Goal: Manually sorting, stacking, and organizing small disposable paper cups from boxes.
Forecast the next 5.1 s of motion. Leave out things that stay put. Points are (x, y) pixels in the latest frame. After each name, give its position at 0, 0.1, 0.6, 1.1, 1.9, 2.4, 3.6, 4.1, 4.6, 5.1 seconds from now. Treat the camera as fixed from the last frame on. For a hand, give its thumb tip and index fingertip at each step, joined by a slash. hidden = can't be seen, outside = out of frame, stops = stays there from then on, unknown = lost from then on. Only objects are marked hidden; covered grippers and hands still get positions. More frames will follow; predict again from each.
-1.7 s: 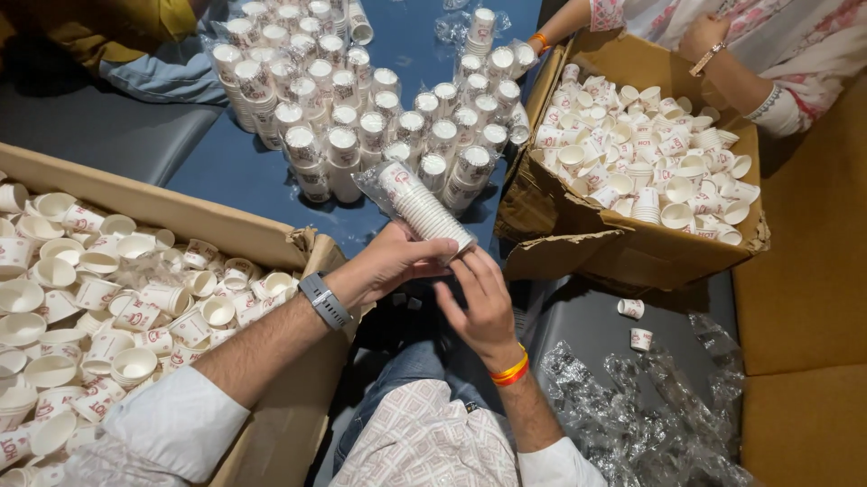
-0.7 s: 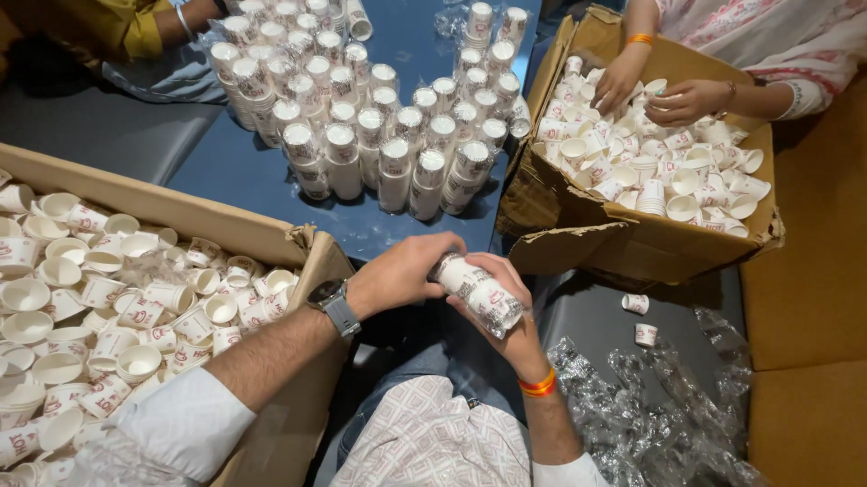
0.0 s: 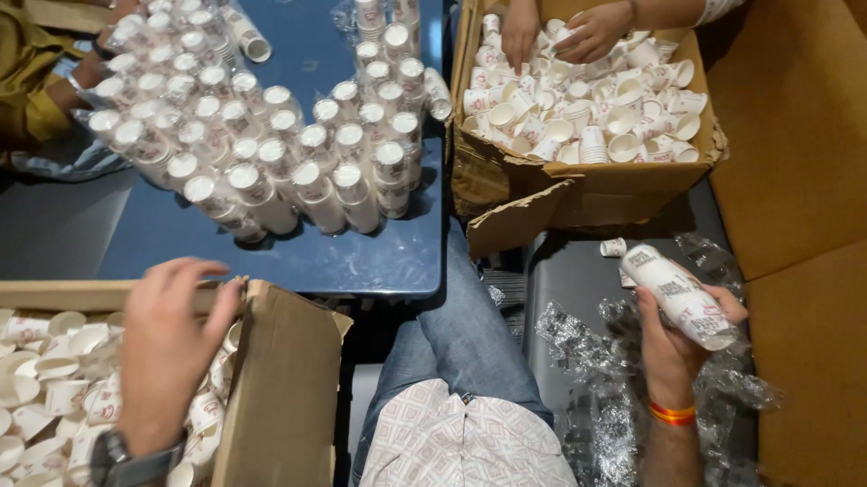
plastic-wrapped sleeve of paper cups: (677, 296) (711, 312) (648, 297) (406, 210) (382, 186) stops
short stack of paper cups: hidden hidden hidden hidden (127, 349) (389, 271) (360, 258) (364, 257) (355, 249) (367, 242)
left hand: (235, 291)/(218, 276) (181, 319)/(147, 309) (200, 363)/(202, 352) (199, 361)/(173, 339) (167, 351)/(133, 336) (379, 295)/(367, 258) (361, 278)/(344, 244) (371, 285)/(353, 243) (348, 273)/(329, 240) (374, 249)/(359, 230)
right hand: (642, 289)/(700, 288) (671, 303)/(729, 303) (617, 302)/(655, 280) (410, 235)/(434, 205) (394, 273)/(423, 234) (407, 268)/(404, 255) (380, 263)/(376, 242) (377, 267)/(381, 239) (385, 243)/(395, 221) (372, 265)/(398, 220)

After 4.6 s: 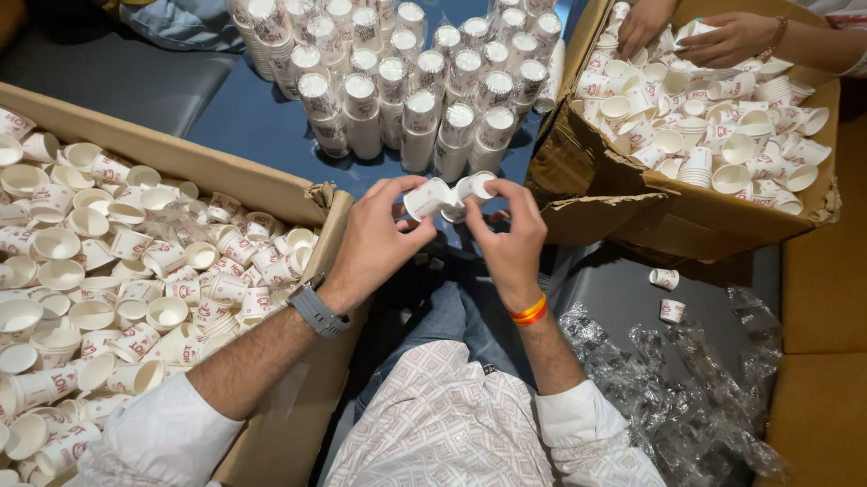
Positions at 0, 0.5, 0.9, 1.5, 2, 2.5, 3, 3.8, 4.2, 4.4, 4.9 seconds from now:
white paper cup with red print: hidden hidden hidden hidden (236, 217) (418, 252) (448, 197) (443, 206) stops
few nested paper cups: hidden hidden hidden hidden hidden hidden hidden (389, 273) (392, 269) (370, 248) (372, 250)
left hand: (432, 219)/(423, 181) (456, 205)/(445, 182) (298, 201)/(292, 188) (209, 273)/(171, 241) (251, 228)/(251, 210) (368, 270)/(359, 230) (250, 260)/(230, 251) (369, 290)/(375, 280) (365, 291)/(360, 242) (362, 277)/(359, 214) (373, 273)/(375, 229)
right hand: (474, 201)/(493, 183) (446, 221)/(487, 185) (448, 232)/(457, 198) (449, 231)/(457, 199) (443, 246)/(475, 203) (414, 267)/(428, 244) (433, 214)/(441, 196) (382, 302)/(400, 258) (395, 296)/(408, 253) (446, 250)/(455, 218) (458, 193)/(484, 170)

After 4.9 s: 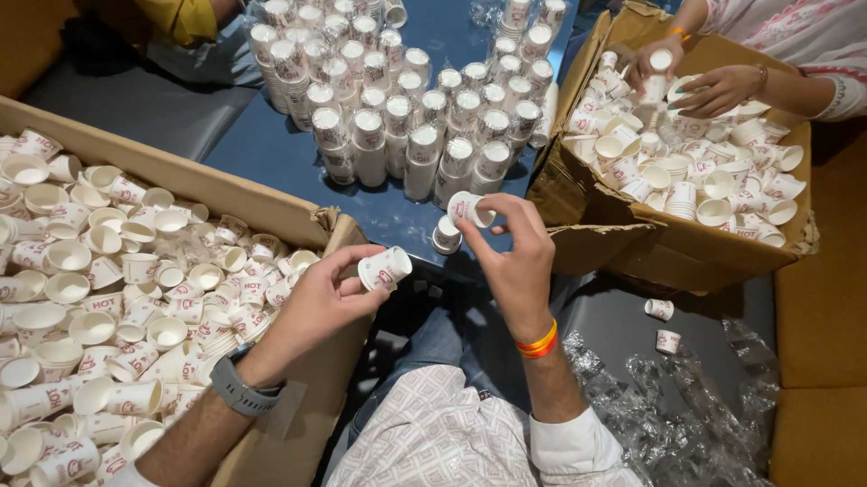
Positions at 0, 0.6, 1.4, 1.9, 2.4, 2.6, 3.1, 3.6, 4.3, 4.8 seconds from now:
few nested paper cups: (385, 268) (454, 217) (453, 232) (453, 232) (453, 232) (453, 232) (453, 232) (453, 232) hidden hidden
pair of white paper cups: hidden hidden hidden hidden (289, 250) (399, 257) (465, 247) (466, 212) (450, 215) (447, 226)
left hand: (383, 293)/(386, 252) (461, 237)/(447, 207) (210, 278)/(192, 262) (212, 301)/(178, 303) (293, 242)/(306, 229) (403, 243)/(416, 229) (434, 208)/(451, 207) (431, 202)/(427, 184) (456, 223)/(446, 196) (455, 240)/(448, 217)
right hand: (464, 220)/(488, 200) (441, 255)/(476, 219) (433, 252)/(453, 215) (434, 253)/(453, 214) (433, 259)/(465, 213) (429, 292)/(472, 241) (473, 274)/(494, 264) (502, 232)/(519, 213) (447, 234)/(466, 203) (435, 246)/(455, 204)

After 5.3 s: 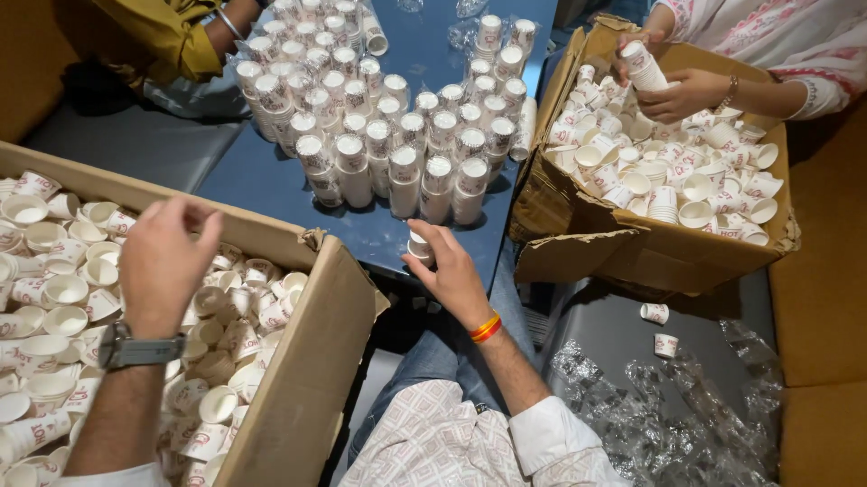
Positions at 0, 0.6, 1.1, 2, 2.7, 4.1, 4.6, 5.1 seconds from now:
left hand: (228, 227)/(210, 224) (216, 309)/(180, 270) (163, 294)/(144, 300) (421, 250)/(415, 203) (160, 317)/(141, 293) (349, 227)/(375, 216) (343, 222)/(368, 214) (344, 224)/(373, 208)
right hand: (405, 258)/(412, 222) (406, 257)/(414, 217) (408, 254)/(417, 217) (414, 258)/(432, 203) (406, 253)/(430, 215) (379, 274)/(396, 239) (404, 241)/(414, 208) (388, 258)/(400, 240)

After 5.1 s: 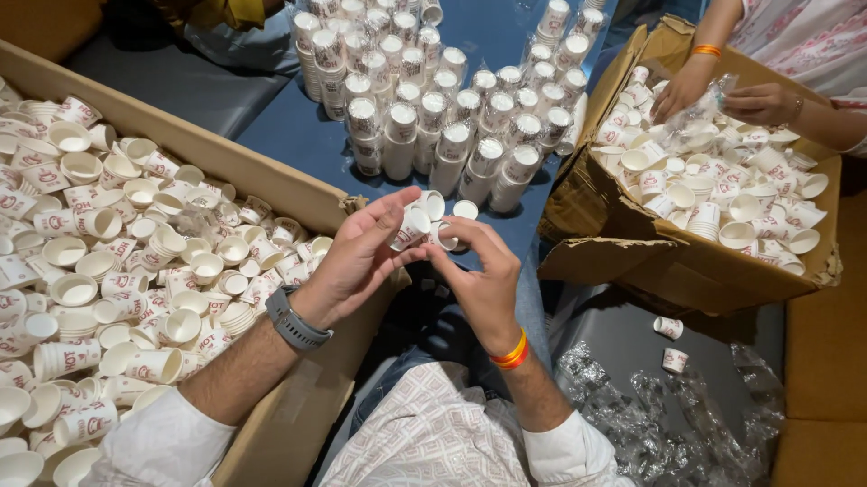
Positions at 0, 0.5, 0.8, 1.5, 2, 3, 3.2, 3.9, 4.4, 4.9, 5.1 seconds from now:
handful of white paper cups: (423, 223) (413, 225) (415, 237) (400, 240) (409, 267) (471, 223) (471, 223) (471, 223) (471, 223) (471, 223) hidden
white paper cup with red print: hidden hidden hidden hidden hidden hidden hidden hidden (132, 238) (447, 215) (476, 216)
left hand: (392, 206)/(419, 194) (387, 205)/(417, 200) (395, 210)/(428, 213) (386, 211)/(410, 221) (402, 231)/(419, 233) (161, 219)/(159, 209) (184, 249)/(151, 202) (152, 233)/(129, 225) (130, 247)/(116, 226) (453, 221)/(458, 200) (491, 213)/(496, 194)
right hand: (432, 246)/(446, 230) (451, 228)/(464, 209) (443, 240)/(447, 217) (455, 233)/(468, 210) (402, 282)/(413, 248) (443, 233)/(471, 194) (446, 236)/(478, 199) (453, 239)/(487, 203) stops

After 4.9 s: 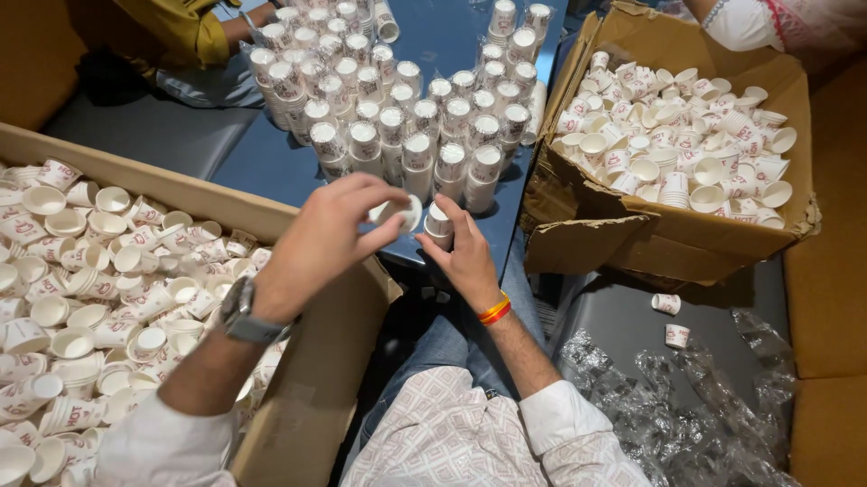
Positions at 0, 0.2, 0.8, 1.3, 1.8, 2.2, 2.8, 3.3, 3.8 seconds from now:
white paper cup with red print: (400, 212) (437, 209) (434, 215) (434, 215) (434, 215) hidden hidden hidden hidden
small bunch of paper cups: hidden hidden hidden hidden (90, 221) (410, 209) (422, 198) (399, 190) (405, 200)
left hand: (401, 218)/(405, 196) (444, 204)/(447, 185) (208, 193)/(202, 189) (165, 278)/(132, 281) (120, 237)/(87, 256) (380, 205)/(403, 208) (387, 209)/(408, 205) (371, 202)/(365, 185) (386, 210)/(378, 189)
right hand: (416, 238)/(441, 194) (420, 238)/(447, 194) (414, 240)/(438, 199) (412, 239)/(436, 198) (417, 239)/(441, 198) (428, 236)/(471, 192) (434, 215)/(460, 175) (423, 209)/(439, 186) (418, 212)/(437, 187)

